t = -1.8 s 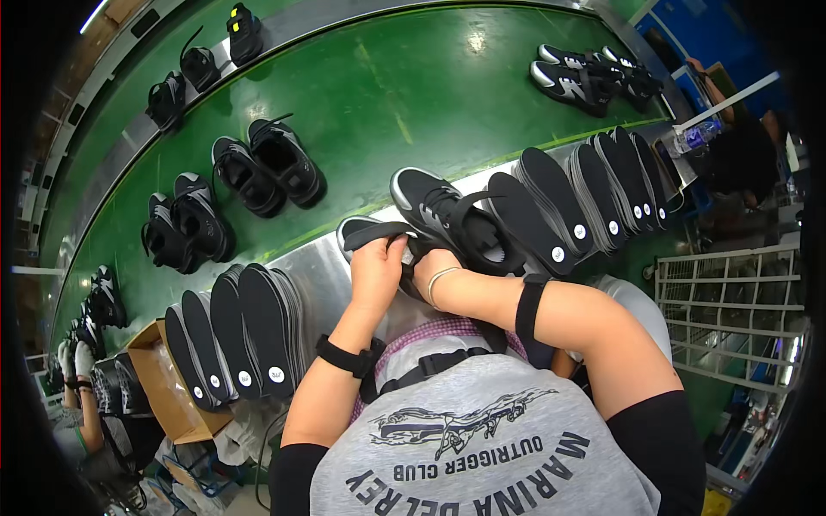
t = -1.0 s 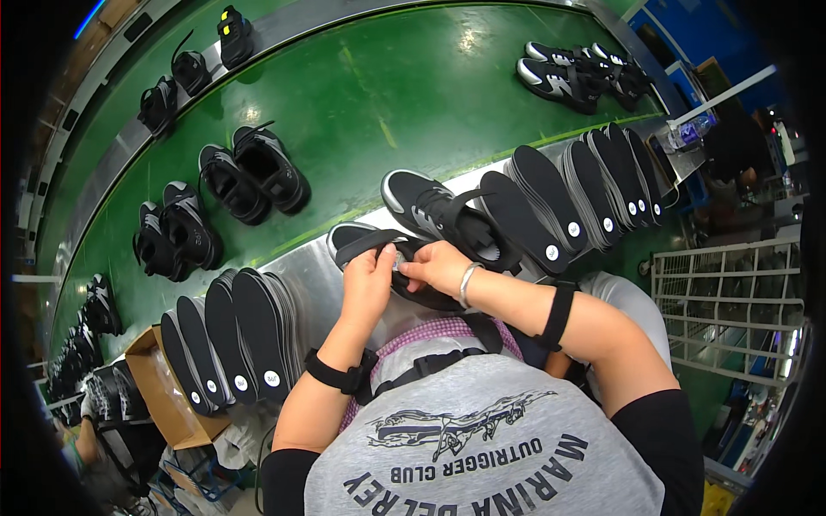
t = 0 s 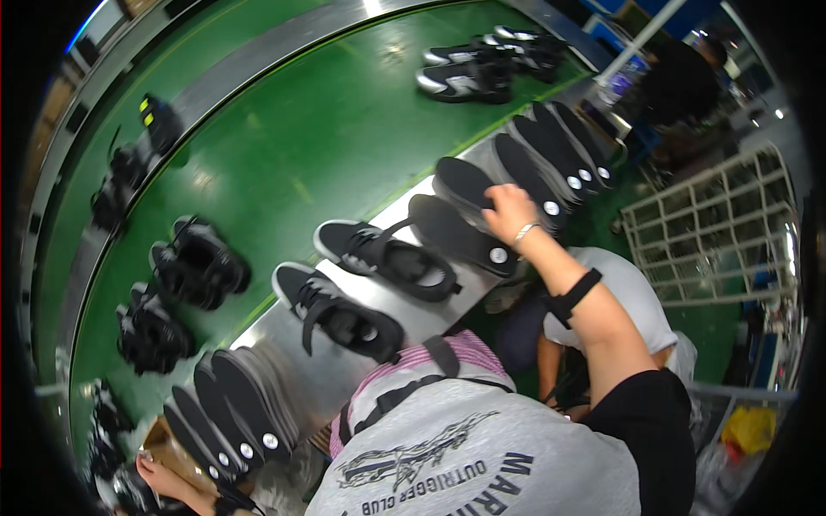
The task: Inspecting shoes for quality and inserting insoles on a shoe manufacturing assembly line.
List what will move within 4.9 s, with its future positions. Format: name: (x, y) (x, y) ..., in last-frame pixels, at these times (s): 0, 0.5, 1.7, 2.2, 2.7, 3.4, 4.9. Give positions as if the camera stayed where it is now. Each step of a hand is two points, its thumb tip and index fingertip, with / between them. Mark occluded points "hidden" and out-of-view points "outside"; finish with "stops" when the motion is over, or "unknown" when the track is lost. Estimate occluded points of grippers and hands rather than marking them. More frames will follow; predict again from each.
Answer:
black insole with white sticker: (472, 190) (477, 186) (400, 274) hidden hidden hidden (403, 280)
left hand: (141, 455)/(139, 453) (366, 300)/(325, 266) (379, 258)/(367, 248) (378, 256)/(365, 248) (377, 257)/(365, 249) (378, 258)/(370, 249) (151, 440)/(145, 447)
right hand: (488, 211)/(491, 197) (487, 216)/(497, 196) (409, 298)/(409, 288) (418, 294)/(416, 290) (435, 298)/(433, 290) (392, 280)/(395, 283) (437, 318)/(431, 305)

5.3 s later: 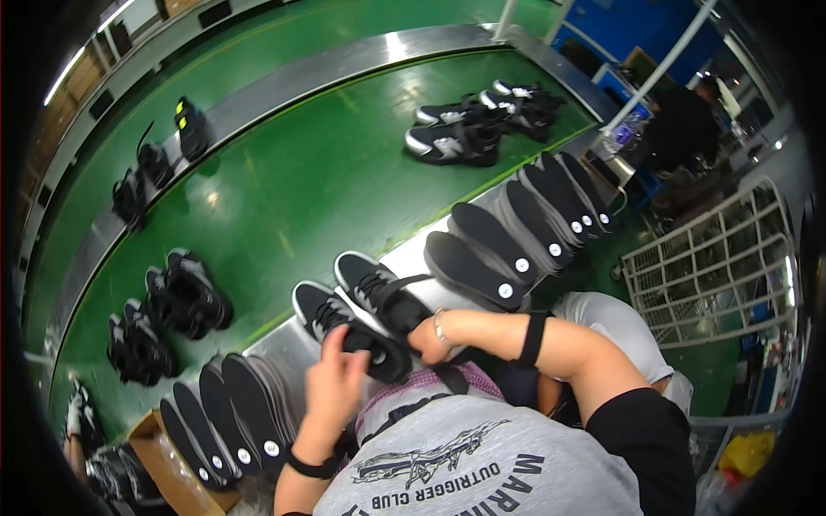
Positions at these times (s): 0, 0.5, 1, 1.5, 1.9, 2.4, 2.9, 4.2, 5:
black and silver sneaker: (348, 330) (307, 301) (218, 275) stops
black and silver sneaker: (385, 297) (359, 289) (259, 253) stops
black and silver sneaker: (452, 144) (452, 144) (452, 144) (440, 138) (359, 147) (319, 324) (322, 335) (347, 321) (350, 329)
black and silver sneaker: (456, 117) (456, 117) (456, 117) (451, 118) (397, 121) (347, 316) (384, 249) (382, 288) (382, 288)
left hand: (355, 359)/(330, 329) (344, 319)/(326, 283) (349, 327)/(328, 308) (388, 342)/(354, 319) (390, 290)/(353, 267) (388, 307)/(334, 293) (387, 316)/(363, 291) (388, 281)/(378, 278) (352, 307)/(356, 303)
right hand: (433, 357)/(432, 351) (390, 360)/(375, 335) (488, 167)/(485, 147) (490, 150)/(488, 138) (421, 160)/(428, 145) (404, 365)/(401, 344) (467, 259)/(465, 248) (416, 306)/(422, 295) (392, 338)/(392, 335)

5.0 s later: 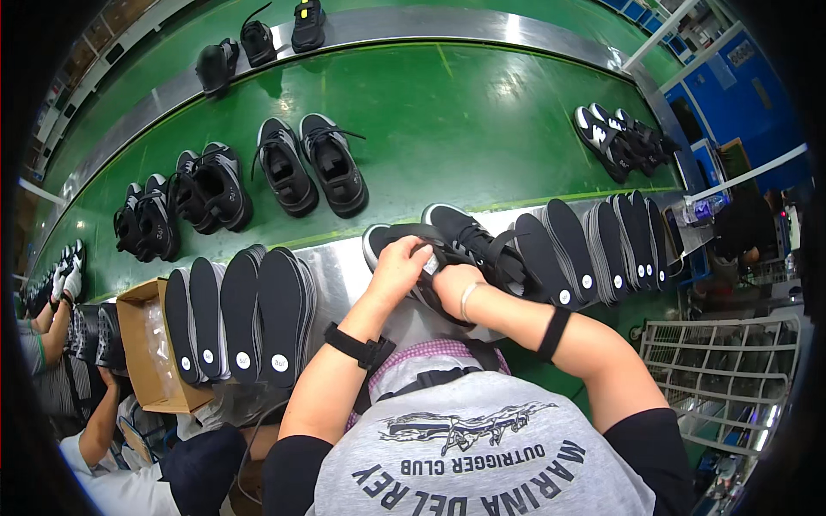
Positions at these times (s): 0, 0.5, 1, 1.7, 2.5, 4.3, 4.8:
black and silver sneaker: (416, 271) (424, 273) (432, 276) (401, 260) stops
black and silver sneaker: (474, 245) (474, 245) (474, 245) (474, 245) (469, 249) (482, 258) (453, 235)
black insole with white sticker: (570, 245) (570, 245) (570, 245) hidden hidden (600, 259) (583, 256)
left hand: (427, 250)/(429, 249) (431, 248)/(430, 244) (434, 250)/(433, 244) (436, 273)/(438, 244) (443, 244)/(438, 241) (477, 262)/(477, 237) (483, 264)/(483, 252)
right hand: (452, 296)/(450, 293) (466, 306)/(464, 300) (486, 323)/(472, 309) (480, 322)/(446, 298) (450, 245)/(456, 259) (601, 262)/(599, 270) (505, 236)/(499, 234)

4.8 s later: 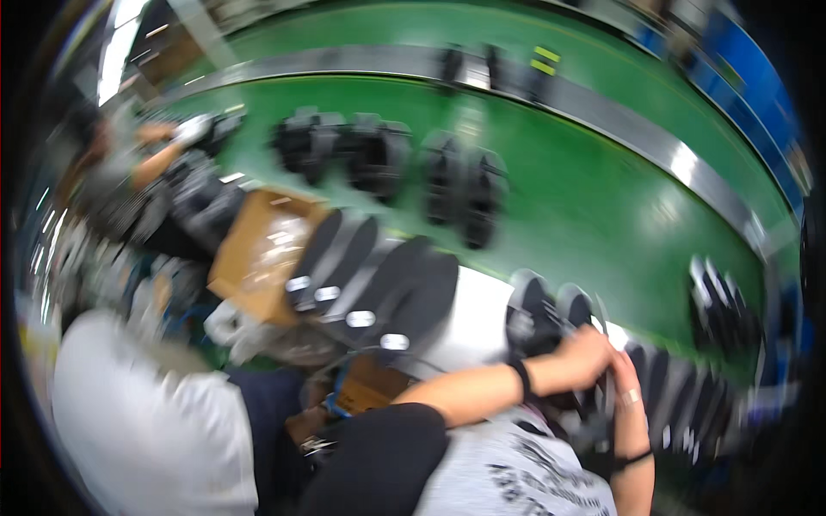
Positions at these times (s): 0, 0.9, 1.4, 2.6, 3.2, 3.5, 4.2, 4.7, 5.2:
black and silver sneaker: (532, 322) (532, 322) (532, 322) (532, 322) (532, 322) (532, 322) (532, 322) (498, 305) (483, 173)
black and silver sneaker: (581, 329) (584, 324) (591, 329) (586, 328) (580, 344) (551, 347) (554, 352) (533, 333) (528, 203)
black insole with white sticker: (660, 398) (639, 382) (630, 370) hidden hidden (564, 366) (568, 369) (563, 290) (548, 207)
left hand: (585, 365)/(590, 355) (611, 342)/(612, 329) (605, 351)/(612, 340) (610, 341)/(613, 326) (596, 343)/(595, 335) (575, 326)/(572, 329) (581, 332)/(577, 329) (526, 354)/(531, 311) (525, 238)/(520, 207)
right hand: (612, 352)/(607, 348) (656, 423)/(651, 413) (595, 394)/(598, 401) (590, 387)/(601, 373) (579, 408)/(589, 400) (558, 409)/(562, 392) (564, 415)/(564, 403) (506, 394)/(515, 386) (681, 332)/(693, 312)

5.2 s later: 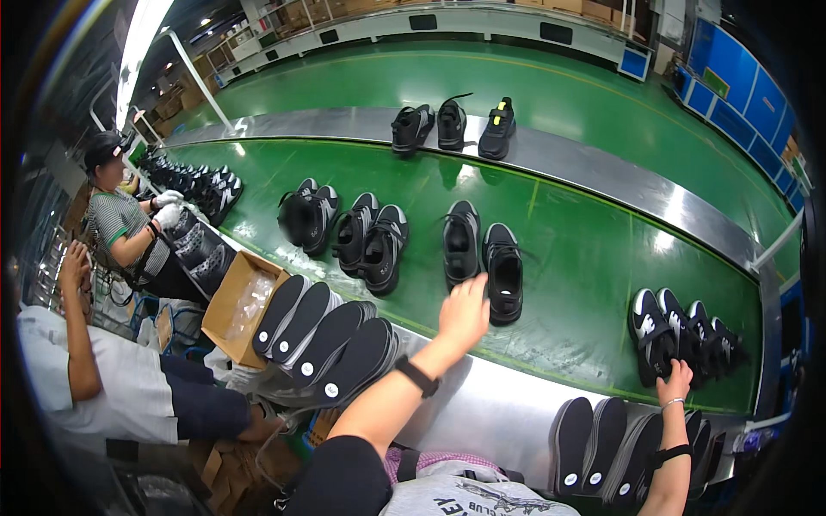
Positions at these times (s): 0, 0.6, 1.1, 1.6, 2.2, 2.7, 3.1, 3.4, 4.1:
black and silver sneaker: (650, 335) (656, 321) (495, 387) (482, 397) (486, 405) (487, 412) (492, 412) stops
black and silver sneaker: (676, 330) (677, 322) (537, 393) (531, 411) stops
black insole with white sticker: (572, 442) (572, 442) (572, 442) (577, 432) (503, 436) (504, 436) (504, 432) (505, 430) (506, 424)
left hand: (484, 309)/(480, 280) (476, 391)/(469, 372) (495, 425)/(481, 378) (499, 415)/(505, 397) (495, 382)/(495, 382) (502, 386)/(497, 387) (504, 384)/(505, 379) (504, 386)/(507, 379) (499, 399)/(507, 393)
right hand: (659, 381)/(672, 360) (658, 360)/(667, 354) (496, 444)/(514, 438) (563, 441)/(580, 435) (520, 469)/(524, 468) (509, 472)/(522, 458) (499, 435)/(499, 432) (500, 438)/(501, 432) (498, 455)/(501, 445)

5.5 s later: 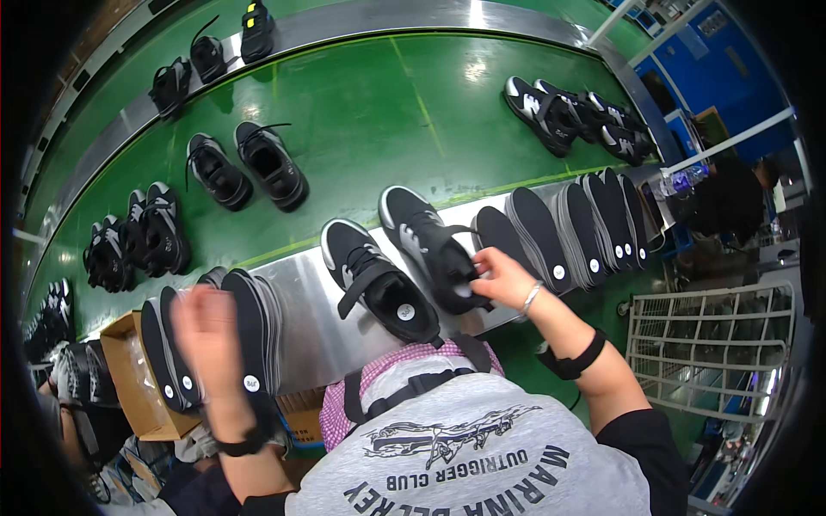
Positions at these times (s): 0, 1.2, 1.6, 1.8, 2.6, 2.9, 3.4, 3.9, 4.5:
black and silver sneaker: (431, 249) (424, 245) (431, 259) (432, 257) (435, 258) (438, 258) (448, 259) (452, 259) (457, 256)
black insole with white sticker: (538, 236) (550, 278) (499, 308) (477, 320) hidden hidden (463, 277) (467, 275) (471, 278)
left hand: (213, 320)/(195, 315) (433, 252)/(428, 232) (440, 246)/(431, 234) (441, 246)/(438, 241) (437, 242)/(431, 241) (438, 241)/(431, 240) (446, 241)/(439, 236) stops
right hand: (468, 285)/(475, 263) (552, 276)/(554, 285) (486, 304)/(489, 308) (455, 297)/(465, 293) (458, 290)/(455, 285) (454, 286)/(454, 285) (483, 317)/(475, 294) (487, 311)/(482, 297) (480, 252)/(475, 261)

